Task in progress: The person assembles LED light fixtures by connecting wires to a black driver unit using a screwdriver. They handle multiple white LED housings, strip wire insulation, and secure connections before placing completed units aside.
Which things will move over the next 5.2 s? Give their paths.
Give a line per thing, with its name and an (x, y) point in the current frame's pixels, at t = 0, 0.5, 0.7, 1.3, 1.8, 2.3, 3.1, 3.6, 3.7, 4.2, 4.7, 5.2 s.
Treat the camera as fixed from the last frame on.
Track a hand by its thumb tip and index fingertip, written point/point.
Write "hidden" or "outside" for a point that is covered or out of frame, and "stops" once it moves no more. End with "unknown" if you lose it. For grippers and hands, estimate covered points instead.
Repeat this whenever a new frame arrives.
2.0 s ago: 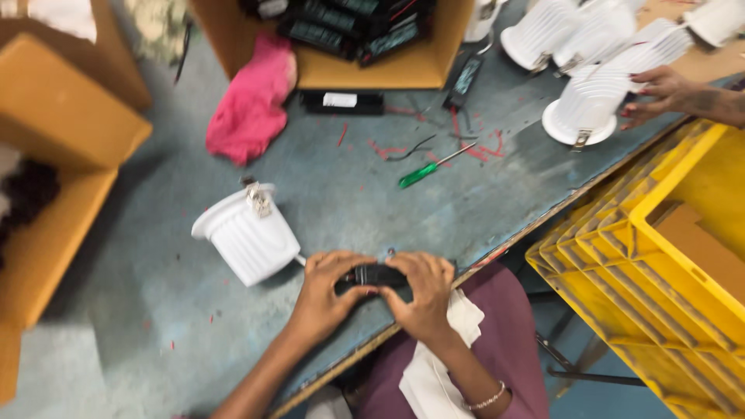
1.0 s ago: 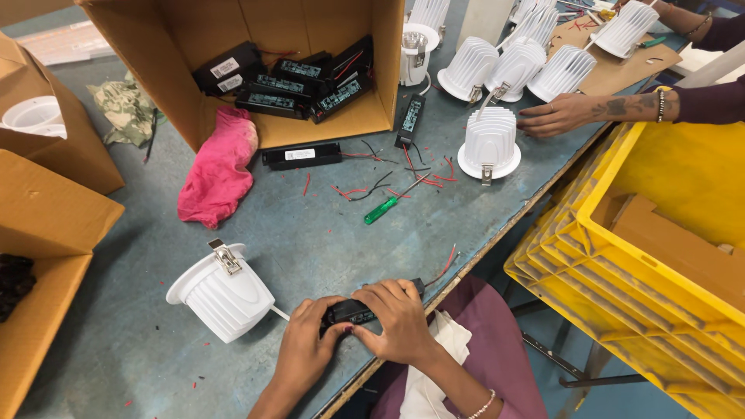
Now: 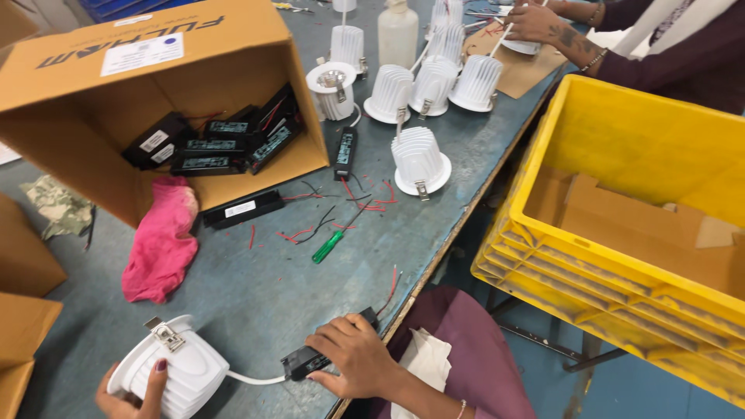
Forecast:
white LED housing: (172, 370) (177, 387) (177, 399) (261, 336) (382, 241) (347, 143) (359, 125) (358, 112) (354, 109) (336, 53) (343, 53) (323, 79)
black LED driver unit: (326, 349) (324, 349) (318, 335) (343, 331) (410, 285) (382, 174) (397, 147) (386, 134) (379, 133) (359, 125) (357, 118) (355, 109)
green-handled screwdriver: (339, 235) (339, 235) (339, 235) (339, 235) (339, 235) (346, 233) (354, 230) stops
left hand: (159, 356)/(110, 354) (183, 385)/(154, 373) (191, 405)/(166, 391) (271, 367)/(249, 351) (304, 242)/(291, 222) (339, 240)/(339, 235) (349, 241)/(350, 235) (355, 244)/(354, 238) stops
right hand: (312, 380)/(310, 341) (309, 382)/(306, 342) (298, 358)/(303, 325) (335, 303)/(321, 298) (415, 231)/(392, 231) (374, 139)/(391, 134) (379, 107)/(424, 112) (376, 94)/(377, 108) (368, 93)/(371, 104) (337, 62)/(338, 81) (328, 89)/(341, 70) (419, 118)/(452, 78)

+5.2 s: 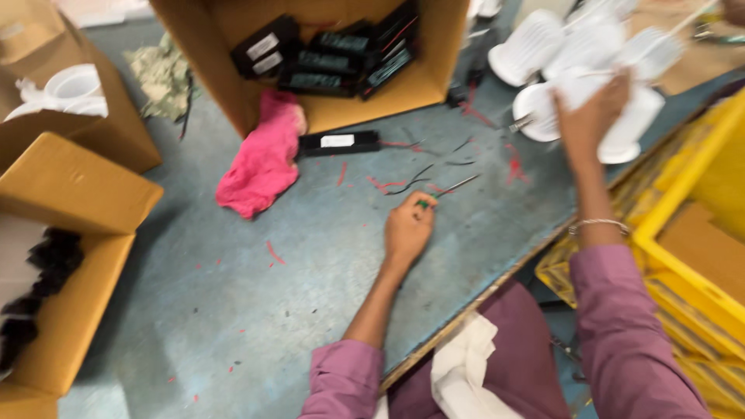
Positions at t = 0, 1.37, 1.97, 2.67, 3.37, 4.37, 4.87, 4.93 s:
white LED housing: (556, 105) (555, 104) (561, 112) (399, 282) (313, 254) (261, 219) (256, 239) (256, 239)
right hand: (549, 91)/(614, 53) (522, 108)/(561, 50) (520, 113)/(561, 50) (423, 234)/(406, 224) (351, 213)/(345, 262) (355, 260)/(355, 263) stops

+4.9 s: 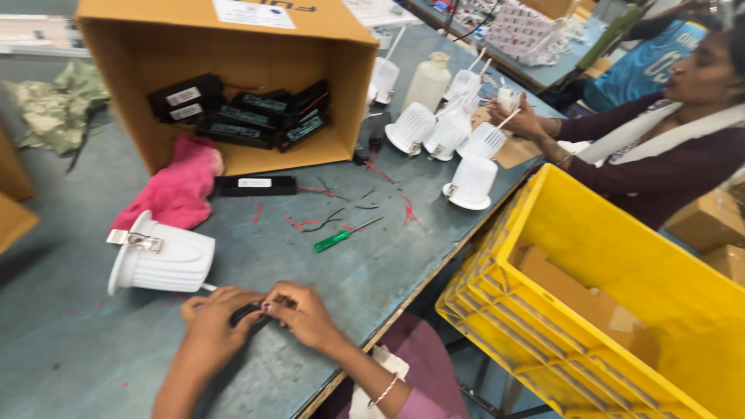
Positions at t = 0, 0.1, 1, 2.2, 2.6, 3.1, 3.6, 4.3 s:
black LED driver unit: (256, 185) (256, 185) (256, 185) (256, 185) (256, 185) (256, 185) (258, 183) (313, 292)
left hand: (262, 315)/(264, 300) (257, 313)/(261, 300) (238, 318)/(237, 312) (224, 307)/(227, 297) (228, 311)/(231, 303) (244, 307)/(246, 300) (248, 300)/(251, 293) (240, 295)/(242, 292)
right hand: (266, 305)/(267, 309) (264, 305)/(266, 309) (255, 314)/(256, 311) (255, 305)/(254, 308) (265, 303)/(259, 298) (270, 303)/(269, 299) (258, 187)/(258, 163) (324, 303)/(328, 297)

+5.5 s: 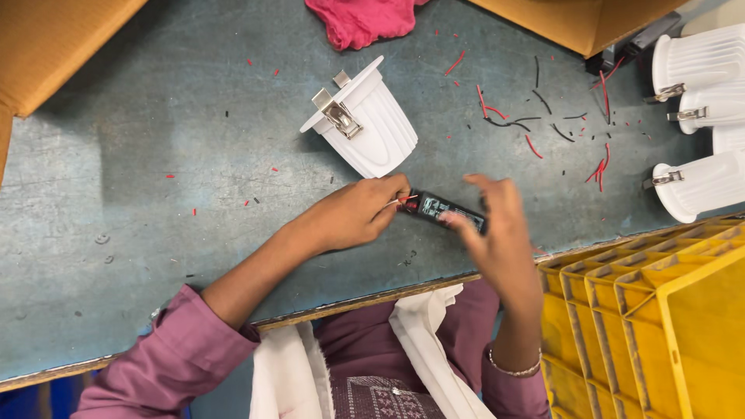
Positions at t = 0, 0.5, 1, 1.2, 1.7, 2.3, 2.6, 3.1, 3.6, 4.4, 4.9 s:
green-handled screwdriver: hidden hidden (490, 241) (489, 240) (496, 256) (486, 252) (488, 250) (483, 245) (479, 240) stops
left hand: (396, 207)/(399, 200) (399, 219)/(396, 208) stops
right hand: (459, 212)/(473, 179) (469, 237)/(480, 227) (611, 241)/(545, 278) (610, 234)/(547, 268) (610, 285)/(570, 289) (584, 272)/(560, 288) (585, 259)/(557, 280) (572, 238)/(540, 275) (555, 225)/(539, 259) (552, 224)/(538, 263) (556, 229)/(539, 267)

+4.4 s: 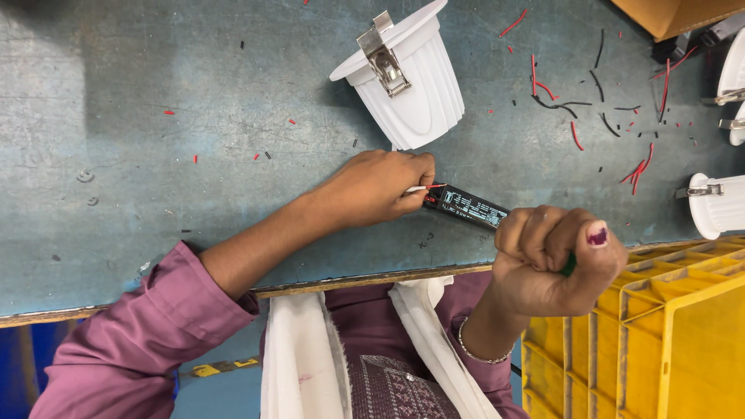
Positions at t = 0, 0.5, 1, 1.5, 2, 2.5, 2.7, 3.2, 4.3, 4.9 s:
green-handled screwdriver: (506, 234) (505, 231) (516, 249) (510, 244) (499, 240) (501, 236) (503, 239) (503, 241) (491, 239) (488, 237)
left hand: (422, 195)/(418, 183) (422, 198)/(417, 188) (421, 200)/(416, 190) (424, 202)/(419, 191) (432, 201)/(432, 191) (428, 204)/(431, 196) (427, 204)/(434, 192) (422, 207)/(424, 203) (413, 212)/(418, 201) (411, 201)/(416, 194)
right hand: (602, 232)/(569, 269) (602, 237)/(568, 272) (644, 269)/(582, 293) (632, 256)/(578, 286) (600, 245)/(564, 287) (607, 238)/(569, 282) (617, 238)/(574, 285) (619, 244)/(589, 289) (590, 246)/(556, 289) (573, 240)/(532, 278)

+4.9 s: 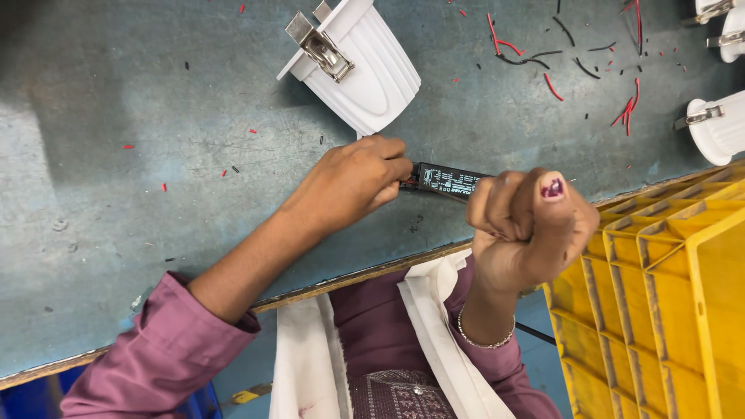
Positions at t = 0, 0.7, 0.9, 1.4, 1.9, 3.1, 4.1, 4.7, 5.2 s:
green-handled screwdriver: (473, 204) (470, 204) (478, 204) (500, 205) (412, 191) (455, 194) (492, 204) (492, 199) (455, 242)
left hand: (396, 187)/(399, 179) (394, 180)/(398, 170) (393, 179)/(399, 170) (395, 178)/(401, 168) (390, 173)/(392, 162) (389, 178)/(389, 171) (390, 180)/(389, 171) (391, 184)/(390, 177) (394, 192)/(394, 184)

